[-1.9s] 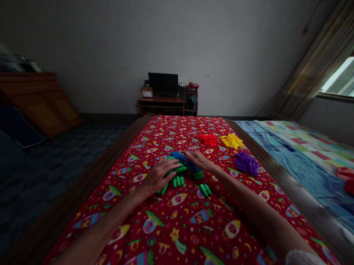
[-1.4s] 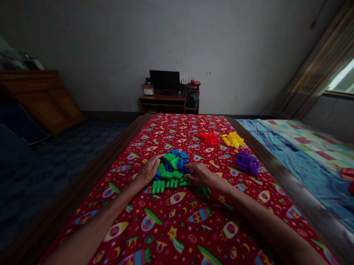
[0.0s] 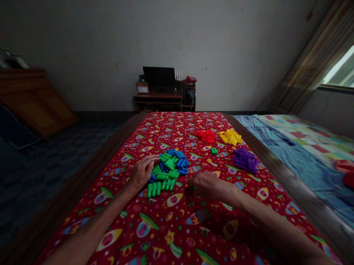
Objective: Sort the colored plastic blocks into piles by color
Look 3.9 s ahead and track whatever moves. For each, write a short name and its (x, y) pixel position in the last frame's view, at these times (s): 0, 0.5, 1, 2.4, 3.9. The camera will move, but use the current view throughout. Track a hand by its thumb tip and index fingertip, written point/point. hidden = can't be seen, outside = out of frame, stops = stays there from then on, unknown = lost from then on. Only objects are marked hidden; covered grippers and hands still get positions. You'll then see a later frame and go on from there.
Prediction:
green plastic blocks: (164, 174) (169, 174) (172, 175) (170, 172) hidden
left hand: (154, 162)/(160, 161) (167, 180)/(171, 174) (173, 174)/(174, 173) (176, 173)/(179, 165) (164, 162)/(165, 158)
right hand: (195, 190)/(190, 186) (206, 156)/(203, 156) (185, 176)/(186, 177) (189, 169)/(187, 168) (208, 151)/(205, 153)

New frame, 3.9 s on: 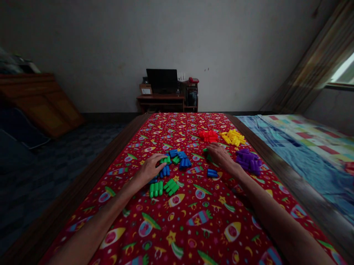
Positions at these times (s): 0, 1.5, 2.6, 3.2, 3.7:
left hand: (166, 163)/(167, 158) (183, 178)/(181, 163) (180, 155)/(181, 154) (162, 187)/(164, 180) (176, 178)/(176, 176)
right hand: (210, 151)/(207, 153) (184, 182)/(172, 173) (211, 150)/(212, 155) (221, 147)/(220, 149) (211, 150)/(211, 156)

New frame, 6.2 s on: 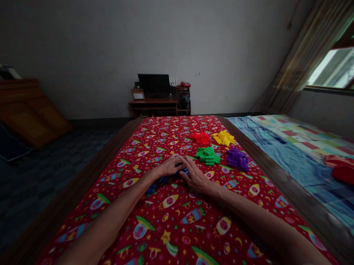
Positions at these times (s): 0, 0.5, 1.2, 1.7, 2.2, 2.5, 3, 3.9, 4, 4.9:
blue plastic blocks: (171, 174) (171, 186) (171, 187) (171, 187) (171, 187) (171, 187) (171, 187) (171, 187) (171, 187) (176, 179)
blue plastic block: (204, 180) (205, 187) (227, 186) (227, 182) hidden hidden hidden hidden hidden hidden
left hand: (186, 165)/(187, 164) (153, 182)/(157, 171) (163, 172)/(168, 167) (163, 173)/(170, 168) (195, 205)/(194, 184) (185, 191)/(184, 182) (193, 203)/(193, 183) (184, 190)/(180, 180) (191, 199)/(185, 189) (170, 182)/(171, 172)
right hand: (182, 175)/(180, 158) (201, 193)/(197, 178) (227, 193)/(222, 177) (226, 189)/(220, 178) (201, 200)/(192, 186) (216, 185)/(211, 178) (197, 211)/(186, 196) (217, 188)/(210, 179) (207, 204)/(200, 187) (234, 171)/(237, 178)

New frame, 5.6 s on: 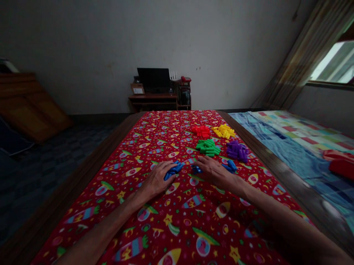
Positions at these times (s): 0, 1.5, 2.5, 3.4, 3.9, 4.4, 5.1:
blue plastic blocks: (174, 170) (233, 167) stops
left hand: (175, 174)/(177, 165) (174, 163)/(170, 162) (174, 170)/(174, 163) (170, 186)/(174, 180) (181, 178)/(180, 177) (178, 180)/(183, 171) (206, 164)/(208, 158)
right hand: (198, 174)/(194, 168) (214, 158)/(213, 159) (207, 165)/(203, 166) (220, 159)/(222, 163) (201, 180)/(197, 173) (228, 153)/(225, 155) (230, 157)/(223, 159)

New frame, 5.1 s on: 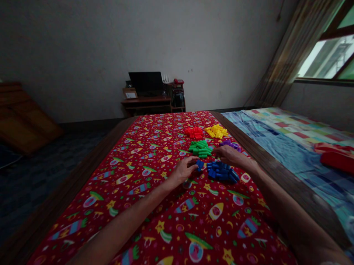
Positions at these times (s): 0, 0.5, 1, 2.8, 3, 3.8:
left hand: (198, 166)/(200, 160) (207, 166)/(210, 166) (205, 168)/(210, 167) unknown
right hand: (222, 158)/(215, 160) (228, 158)/(224, 161) (233, 169)/(226, 170) (245, 141)/(242, 140) (245, 141)/(242, 139) (244, 138)/(241, 137)

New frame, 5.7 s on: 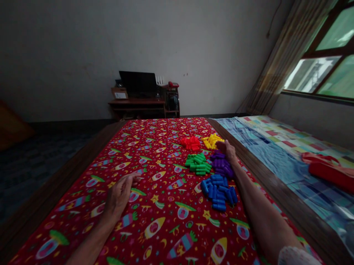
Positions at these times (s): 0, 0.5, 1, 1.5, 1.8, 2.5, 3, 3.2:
red plastic blocks: (191, 144) (191, 144) (175, 147) (161, 156) (153, 167) (150, 187) (143, 193) (118, 190)
yellow plastic blocks: (213, 142) (213, 142) (192, 149) (180, 156) (176, 164) (166, 175) (159, 174) (137, 174)
purple plastic blocks: (221, 164) (198, 174) (198, 175) (199, 175) (200, 176) (199, 182) (190, 177) (164, 172)
green plastic blocks: (198, 164) (198, 164) (198, 164) (177, 178) (177, 187) (177, 187) (164, 194) (134, 192)
blue plastic blocks: (218, 191) (214, 200) (214, 200) (214, 200) (214, 200) (216, 204) (203, 195) (174, 188)
right hand: (225, 139)/(216, 144) (224, 128)/(219, 131) (190, 135)/(184, 141) (167, 140)/(163, 149) (192, 139)/(188, 142) (200, 168)/(192, 160) (196, 182)/(193, 168) (165, 168)/(162, 159)

